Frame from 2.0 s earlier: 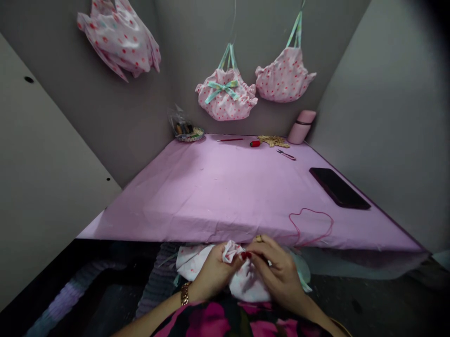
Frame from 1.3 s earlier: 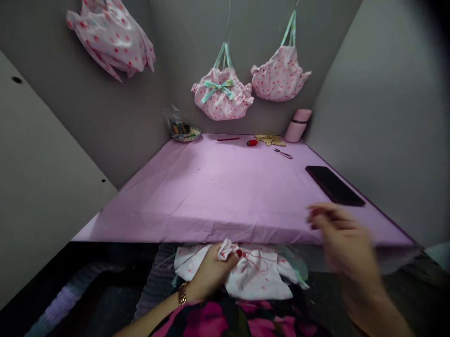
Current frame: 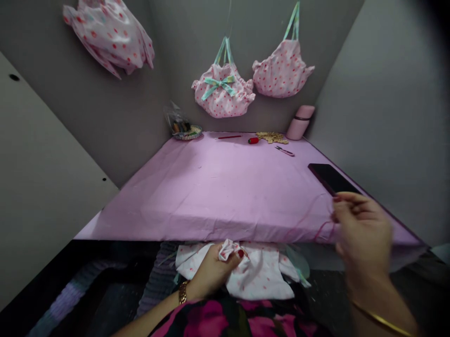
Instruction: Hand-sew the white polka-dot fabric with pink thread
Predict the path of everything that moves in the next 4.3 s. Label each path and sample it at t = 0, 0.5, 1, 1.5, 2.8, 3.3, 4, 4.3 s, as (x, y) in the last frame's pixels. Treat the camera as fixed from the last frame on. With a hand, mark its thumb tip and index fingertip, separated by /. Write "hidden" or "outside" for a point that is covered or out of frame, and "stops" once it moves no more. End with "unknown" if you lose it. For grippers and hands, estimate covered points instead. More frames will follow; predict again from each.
needle with pink thread: (315, 217) (295, 222) stops
right hand: (333, 199)/(337, 197) (249, 256)/(256, 269) (258, 255)/(248, 259) (255, 257)/(243, 254) (252, 257)/(243, 257) (252, 258)/(242, 255) (251, 257)/(239, 252) (248, 258)/(238, 250)

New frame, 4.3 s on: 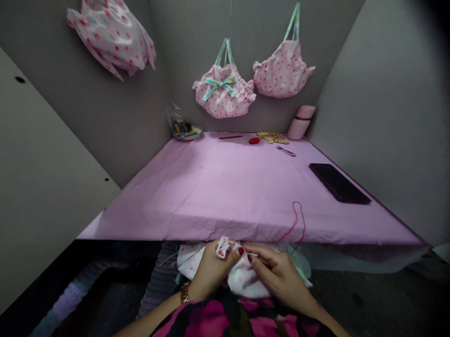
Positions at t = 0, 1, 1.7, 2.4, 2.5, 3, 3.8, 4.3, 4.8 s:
needle with pink thread: (297, 223) (296, 223) (297, 223) (296, 223) (296, 223) (297, 223) (298, 221) (291, 222) (271, 249)
right hand: (250, 257)/(239, 250) (251, 256)/(241, 253) (249, 256)/(240, 255) (250, 256)/(239, 255) (250, 256)/(239, 255) (247, 256)/(240, 259) (250, 249)/(243, 248) (299, 208)/(303, 210) (290, 224)/(288, 220)

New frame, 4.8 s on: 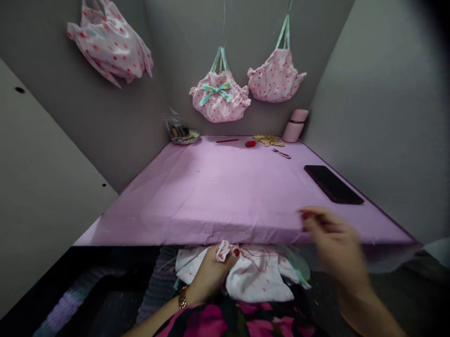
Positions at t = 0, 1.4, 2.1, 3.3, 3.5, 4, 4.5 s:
white polka-dot fabric: (246, 276) (246, 274) (244, 273) (252, 273) (253, 273) (255, 270) (253, 269)
needle with pink thread: (267, 251) (313, 229) (290, 231) (292, 229) stops
left hand: (240, 249)/(238, 261) (239, 249)/(237, 259) (236, 245)/(232, 252) unknown
right hand: (285, 226)/(284, 222) (349, 201)/(340, 194) (272, 261)/(267, 261) (311, 239)/(305, 230) (265, 254)/(258, 244) (268, 254)/(263, 263) (270, 253)/(265, 263)

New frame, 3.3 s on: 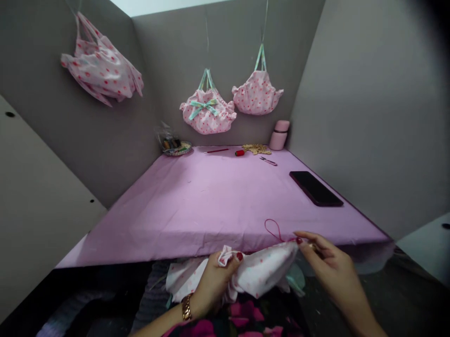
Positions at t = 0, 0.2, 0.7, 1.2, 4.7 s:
needle with pink thread: (277, 234) (276, 234) (277, 234) (277, 234) (247, 254)
right hand: (293, 242)/(288, 234) (251, 261)/(245, 252) (253, 261)/(249, 271) (255, 260)/(252, 270) (256, 255)/(249, 261)

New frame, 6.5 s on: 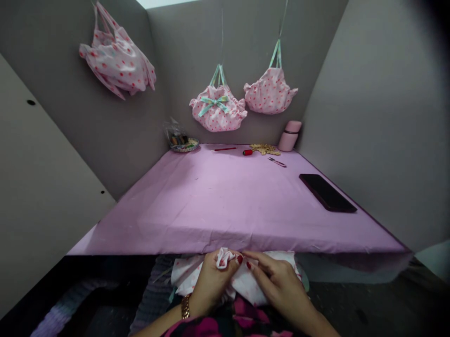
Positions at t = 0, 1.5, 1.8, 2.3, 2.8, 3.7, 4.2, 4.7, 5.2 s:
white polka-dot fabric: (242, 280) (243, 281) (243, 280) (244, 283) (245, 283) (243, 284) (250, 278) (244, 278) (251, 280)
needle with pink thread: (245, 258) (246, 259) (247, 261) (248, 263) (248, 263) hidden hidden (255, 257) (273, 260)
right hand: (252, 262)/(240, 251) (252, 265)/(239, 257) (250, 265)/(239, 261) (252, 267)/(242, 267) (252, 267)/(245, 271) (248, 264)/(243, 270) unknown

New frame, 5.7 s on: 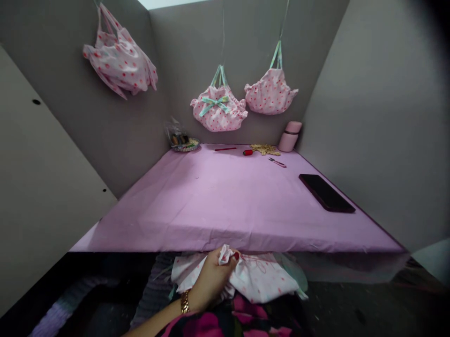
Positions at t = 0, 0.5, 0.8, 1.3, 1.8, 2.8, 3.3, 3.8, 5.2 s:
needle with pink thread: (266, 265) (259, 272) (244, 262) (265, 258) (274, 275) (293, 314) (292, 315) (292, 314) (296, 312)

